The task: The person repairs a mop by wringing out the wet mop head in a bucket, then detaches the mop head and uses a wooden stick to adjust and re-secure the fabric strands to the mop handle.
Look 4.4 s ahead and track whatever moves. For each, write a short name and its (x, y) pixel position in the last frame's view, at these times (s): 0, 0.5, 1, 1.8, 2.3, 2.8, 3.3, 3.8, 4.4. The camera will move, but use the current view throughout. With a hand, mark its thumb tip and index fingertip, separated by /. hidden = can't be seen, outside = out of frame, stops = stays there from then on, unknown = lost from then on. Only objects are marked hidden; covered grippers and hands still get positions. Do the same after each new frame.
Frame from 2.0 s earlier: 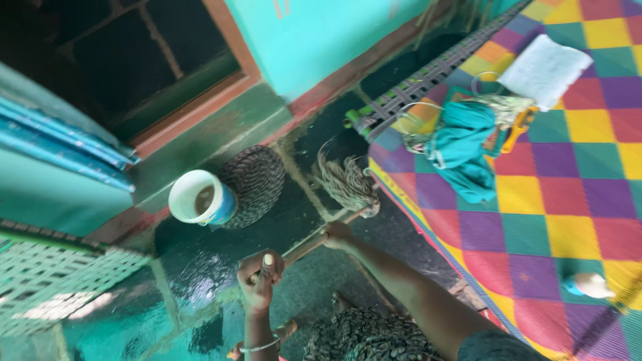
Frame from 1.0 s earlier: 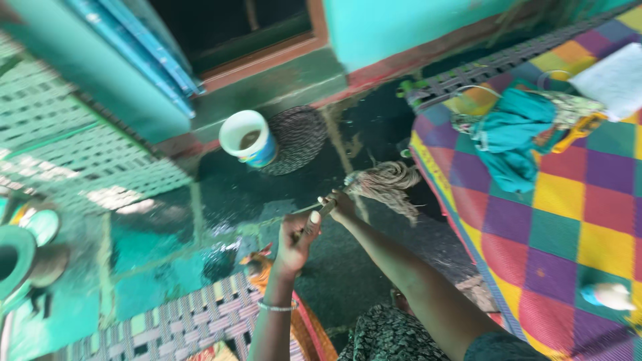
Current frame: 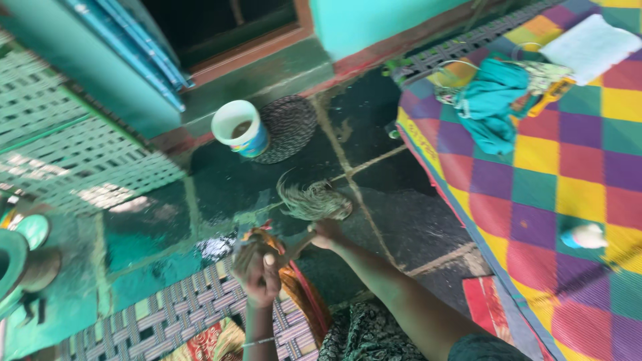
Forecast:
string mop with wooden handle: (321, 213) (450, 215) (396, 246) (295, 233) (353, 250) (464, 244) (434, 272) (345, 352) (419, 342)
left hand: (268, 253)/(274, 255) (399, 229)/(400, 235) (346, 231)/(360, 243) (337, 288)/(333, 286) (338, 284)/(336, 277) (468, 295)/(464, 284) (397, 340)/(410, 345) outside outside
right hand: (309, 236)/(312, 234) (418, 225)/(418, 223) (393, 241)/(400, 239) (294, 271)/(297, 270) (335, 267)/(340, 266) (435, 250)/(440, 248) (383, 266)/(392, 265) (312, 357)/(317, 352) (382, 339)/(388, 332)

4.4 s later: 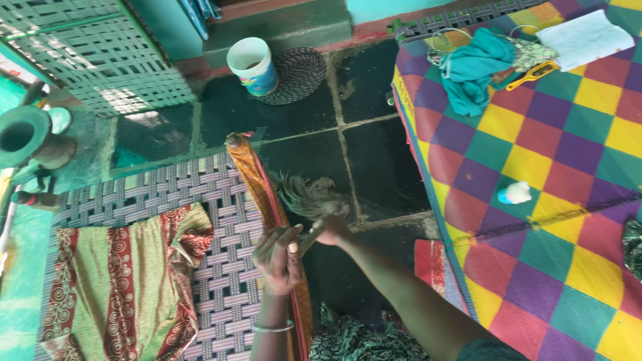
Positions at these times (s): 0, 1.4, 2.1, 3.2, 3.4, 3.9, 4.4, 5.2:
string mop with wooden handle: (321, 211) (282, 256) (329, 289) (416, 298) (357, 293) outside outside outside
left hand: (294, 237)/(297, 226) (250, 339)/(261, 330) outside/(268, 358) outside/(375, 360) outside outside outside outside
right hand: (310, 234)/(318, 233) (260, 285)/(266, 280) (300, 297)/(309, 301) (365, 285)/(372, 290) (318, 292)/(329, 294) outside outside (424, 342)/(431, 347)

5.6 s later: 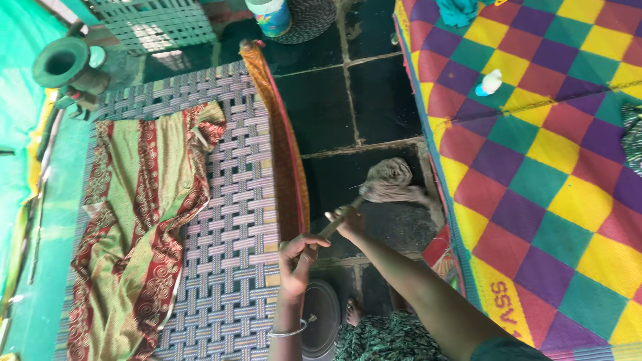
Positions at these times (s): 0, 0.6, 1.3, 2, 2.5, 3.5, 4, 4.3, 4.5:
string mop with wooden handle: (361, 199) (294, 237) (396, 237) (417, 245) (304, 252) (409, 280) (422, 285) (407, 289) (367, 282)
left hand: (314, 245)/(326, 245) (258, 284)/(269, 265) (359, 277)/(366, 262) (334, 259)/(348, 261) (259, 318)/(277, 318) (359, 329)/(368, 321) (373, 303)/(385, 298) (325, 318)/(340, 323) (287, 332)/(301, 338)
right hand: (326, 213)/(336, 220) (273, 266)/(283, 266) (377, 248)/(383, 249) (378, 245)/(379, 244) (275, 266)/(284, 266) (376, 281)/(380, 285) (401, 277)/(398, 272) (363, 274)/(366, 274) (324, 269)/(332, 275)

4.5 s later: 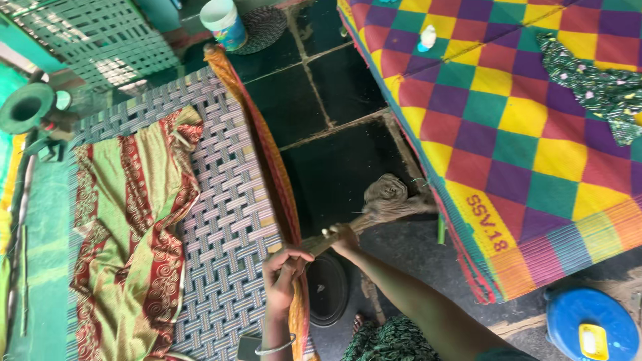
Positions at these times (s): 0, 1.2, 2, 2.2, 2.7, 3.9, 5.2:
string mop with wooden handle: (361, 220) (422, 265) (396, 237) (339, 202) (308, 197) (291, 193) (385, 171)
left hand: (296, 256)/(310, 259) (371, 294)/(381, 286) (275, 270)/(292, 270) (201, 283)/(217, 275) (307, 271)/(308, 267) (262, 228)/(280, 239) (310, 187)/(325, 191)
right hand: (321, 231)/(329, 235) (376, 270)/(375, 265) (345, 231)/(349, 234) (304, 213)/(313, 209) (296, 222)/(307, 209) (275, 229)/(289, 226) (355, 188)/(362, 190)

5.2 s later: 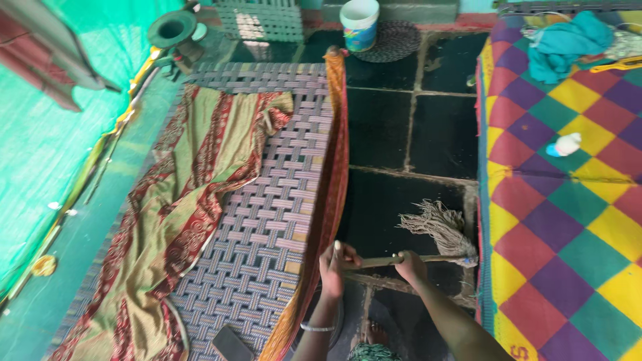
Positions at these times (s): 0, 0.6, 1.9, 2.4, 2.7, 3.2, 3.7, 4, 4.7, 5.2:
string mop with wooden handle: (429, 258) (427, 206) (433, 69) (443, 58) (429, 47) (383, 22) (355, 28) (379, 24) (432, 10) outside
left hand: (336, 242)/(350, 253) (386, 142)/(377, 170) (445, 68)/(431, 85) (441, 32)/(431, 51) (433, 8)/(423, 28) (382, 7)/(371, 20) (391, 7)/(382, 21) outside/(377, 10) outside outside
right hand: (390, 250)/(397, 255) (401, 193)/(404, 195) (411, 105)/(410, 109) (413, 95)/(416, 101) (408, 84)/(411, 91) (369, 59)/(373, 66) (352, 70)/(358, 71) (362, 67)/(370, 71) (420, 47)/(424, 50) (403, 8)/(407, 10)

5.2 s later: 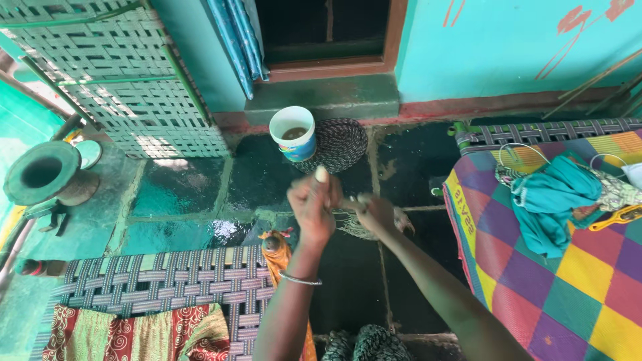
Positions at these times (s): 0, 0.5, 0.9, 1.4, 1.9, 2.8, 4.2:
string mop with wooden handle: (349, 209) (297, 165) (282, 179) (203, 199) (228, 202) (268, 179) (392, 140)
left hand: (320, 174)/(326, 202) (247, 183)/(249, 207) (233, 192)/(237, 208) (211, 195)/(206, 214) (226, 184)/(226, 203) (259, 173)/(257, 195) (351, 133)/(351, 152)
right hand: (357, 203)/(363, 207) (290, 185)/(300, 185) (264, 192)/(273, 191) (211, 239)/(218, 233) (250, 218)/(255, 215) (254, 210)/(261, 213) (373, 163)/(375, 162)

